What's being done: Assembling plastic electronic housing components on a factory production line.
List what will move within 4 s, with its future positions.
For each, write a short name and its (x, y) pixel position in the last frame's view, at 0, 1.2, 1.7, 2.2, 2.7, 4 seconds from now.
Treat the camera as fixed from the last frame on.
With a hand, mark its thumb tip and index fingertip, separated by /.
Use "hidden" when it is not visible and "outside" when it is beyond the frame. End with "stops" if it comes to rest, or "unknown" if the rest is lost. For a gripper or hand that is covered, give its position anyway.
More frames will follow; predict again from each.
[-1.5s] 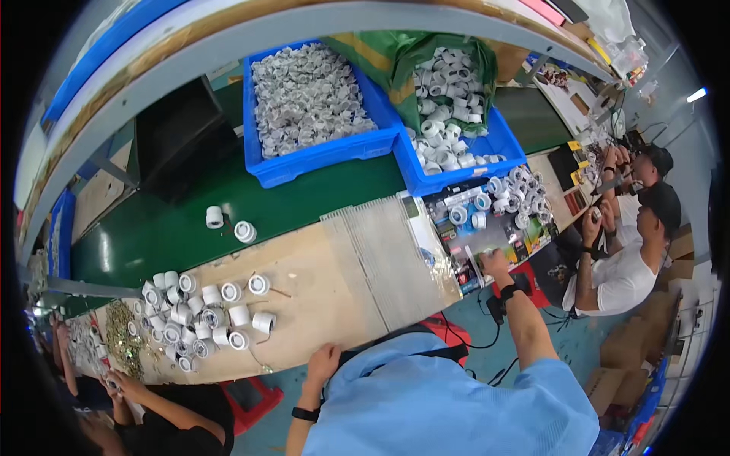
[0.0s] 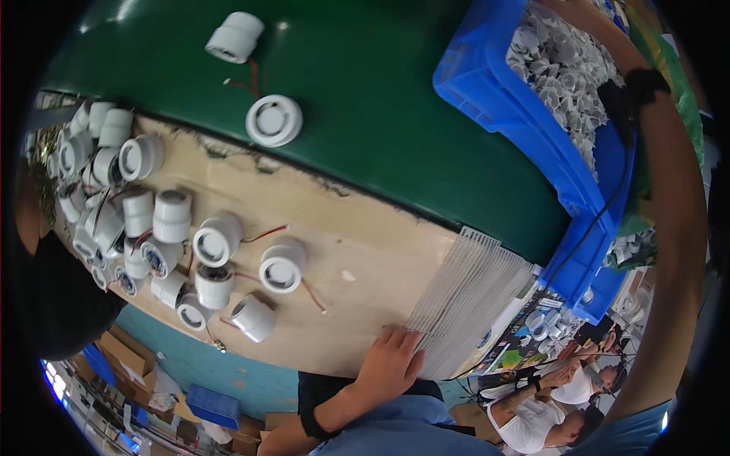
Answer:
first handful of white plastic caps: hidden (619, 149) (632, 172) (658, 163) (691, 221) (544, 316)
left hand: (421, 354)/(422, 336) (605, 199)/(582, 100) (614, 201)/(618, 116) (631, 159)/(622, 88) (656, 216)/(675, 128) (511, 339)/(546, 300)
right hand: outside (626, 131)/(603, 128) (633, 129)/(610, 122) (646, 123)/(625, 111) (662, 176)/(637, 141) (555, 293)/(559, 286)

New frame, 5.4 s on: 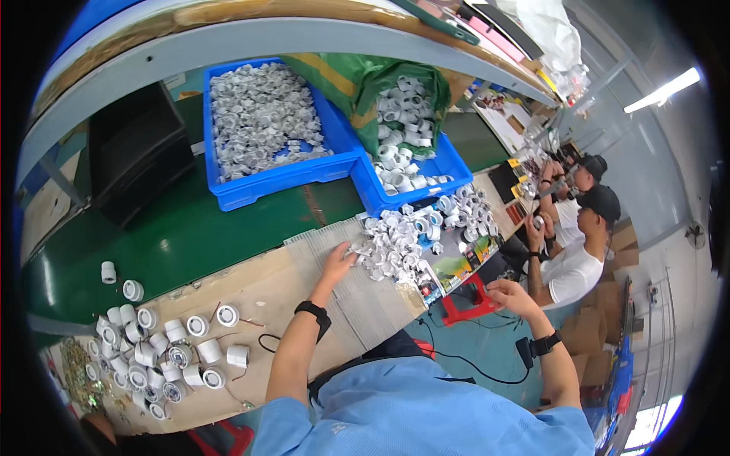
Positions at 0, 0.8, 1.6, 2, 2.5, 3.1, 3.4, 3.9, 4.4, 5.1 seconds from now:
second handful of white plastic caps: hidden hidden (305, 113) (299, 131) (302, 132) (302, 123) (299, 119) (303, 104) (358, 173) (355, 264)
left hand: (354, 254)/(347, 243) (313, 248)/(309, 245) (320, 263)/(312, 256) (306, 180)/(292, 170) (301, 162)/(265, 138) (306, 156)/(276, 134) (307, 144)/(276, 124) (310, 135)/(293, 109) (368, 212)/(332, 166) (365, 287)/(328, 251)
right hand: (492, 292)/(489, 288) (295, 110)/(298, 96) (280, 92)/(287, 94) (278, 117)/(288, 119) (299, 114)/(305, 122) (296, 111)/(295, 125) (295, 99)/(289, 105) (307, 77)/(300, 86) (363, 153)/(344, 165) (360, 246)/(360, 236)

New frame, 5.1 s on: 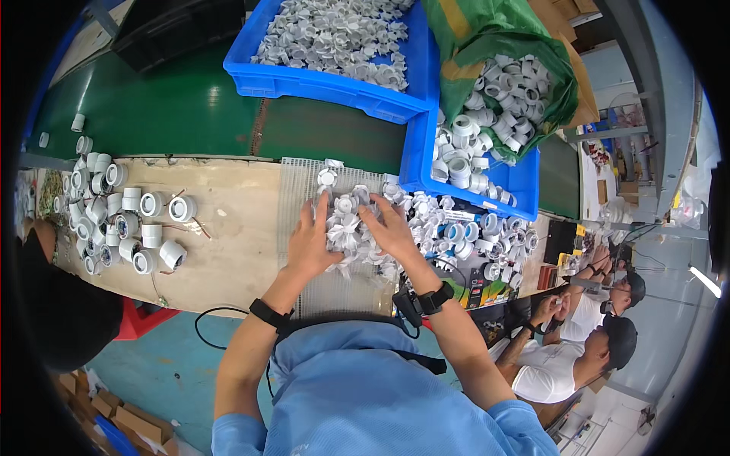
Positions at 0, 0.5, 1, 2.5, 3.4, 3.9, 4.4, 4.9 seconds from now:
green woven sack: (502, 63) (502, 63) (502, 63) (524, 112) hidden hidden hidden (568, 165)
left hand: (342, 257)/(324, 194) (317, 218)/(310, 177) (339, 193)/(339, 176) (472, 83)/(466, 72) (479, 29)/(476, 13) (481, 47)/(475, 33) (475, 68)/(470, 53) (466, 141)/(471, 129)
right hand: (361, 211)/(374, 197) (409, 233)/(417, 212) (391, 297)/(409, 287) (504, 137)/(505, 129) (530, 51)/(533, 46) (511, 65)/(509, 59) (484, 82)/(484, 74) (480, 141)/(484, 124)

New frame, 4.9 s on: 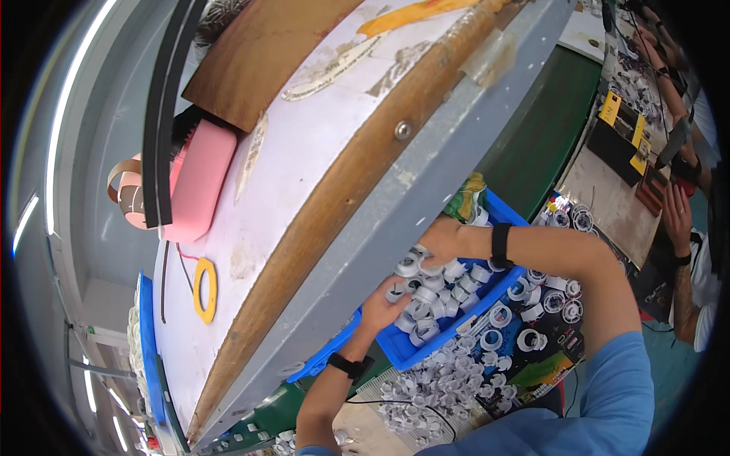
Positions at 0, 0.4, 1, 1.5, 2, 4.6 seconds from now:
left hand: (406, 293)/(399, 279) (324, 225)/(315, 216) (327, 238)/(324, 218) (344, 243)/(347, 227) (393, 264)/(397, 258) (374, 273)/(384, 266)
right hand: (423, 261)/(413, 241) (373, 191)/(363, 181) (375, 192)/(369, 180) (414, 232)/(405, 222) (424, 242)/(416, 234) (421, 283)/(427, 259)

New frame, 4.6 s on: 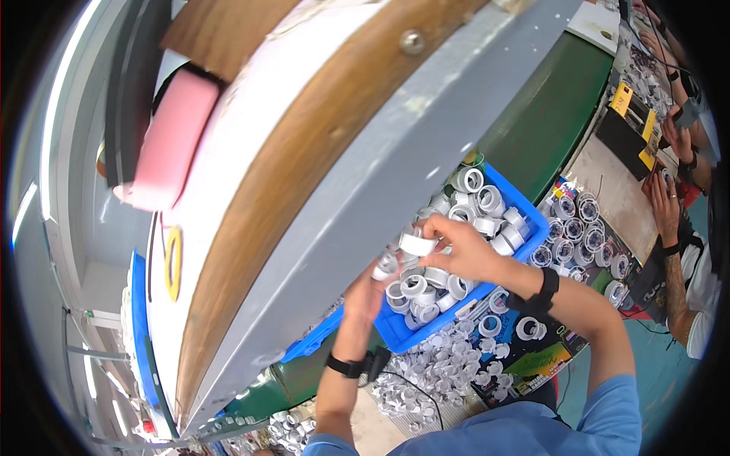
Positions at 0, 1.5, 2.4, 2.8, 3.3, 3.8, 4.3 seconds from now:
green woven sack: hidden (332, 145) (379, 137) (394, 171) stops
assembled white round housing: (387, 266) (498, 347) (503, 347) (513, 360) (535, 358) (635, 293) (636, 247)
left hand: (372, 252)/(382, 245) (322, 176)/(317, 174) (400, 183)/(398, 167) (423, 246)/(417, 223) (502, 200)/(496, 170) (466, 243)/(463, 229) (474, 317)/(474, 294)
right hand: (420, 264)/(428, 239) (479, 376)/(482, 332) (493, 377)/(503, 333) (502, 385)/(511, 341) (526, 378)/(539, 334) (625, 298)/(645, 280) (628, 256)/(648, 242)

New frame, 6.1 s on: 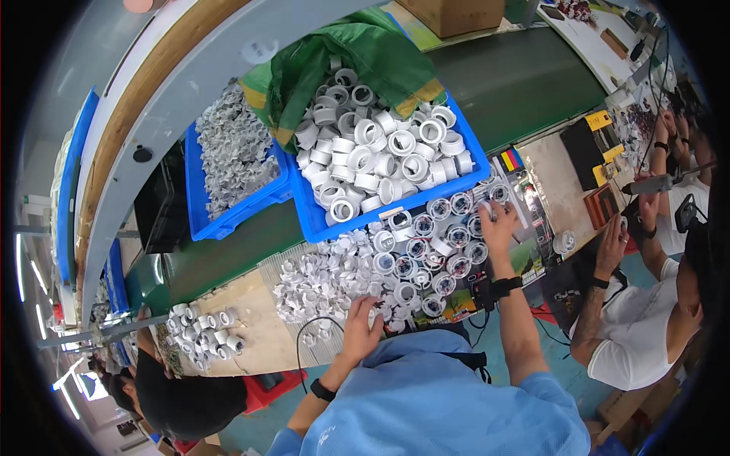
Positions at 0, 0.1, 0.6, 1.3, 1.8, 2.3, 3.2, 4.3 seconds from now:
second handful of white plastic caps: (314, 287) (314, 287) (314, 287) (314, 287) (320, 289) (325, 302) (327, 297) (321, 299)
cluster of wired white housings: (453, 237) (446, 242) (422, 246) stops
left hand: (379, 317)/(374, 299) (355, 316)/(348, 297) (167, 415)/(148, 390) (306, 340)/(282, 325) (314, 303)/(294, 274) (348, 294)/(331, 263) (314, 290)/(300, 274) (315, 337)/(305, 333)
right hand: (483, 209)/(493, 204) (474, 215)/(484, 205) (452, 290)/(448, 277) (376, 349)/(371, 336) (323, 297)/(309, 274) (366, 278)/(356, 267) (350, 271)/(341, 251) (433, 315)/(439, 301)

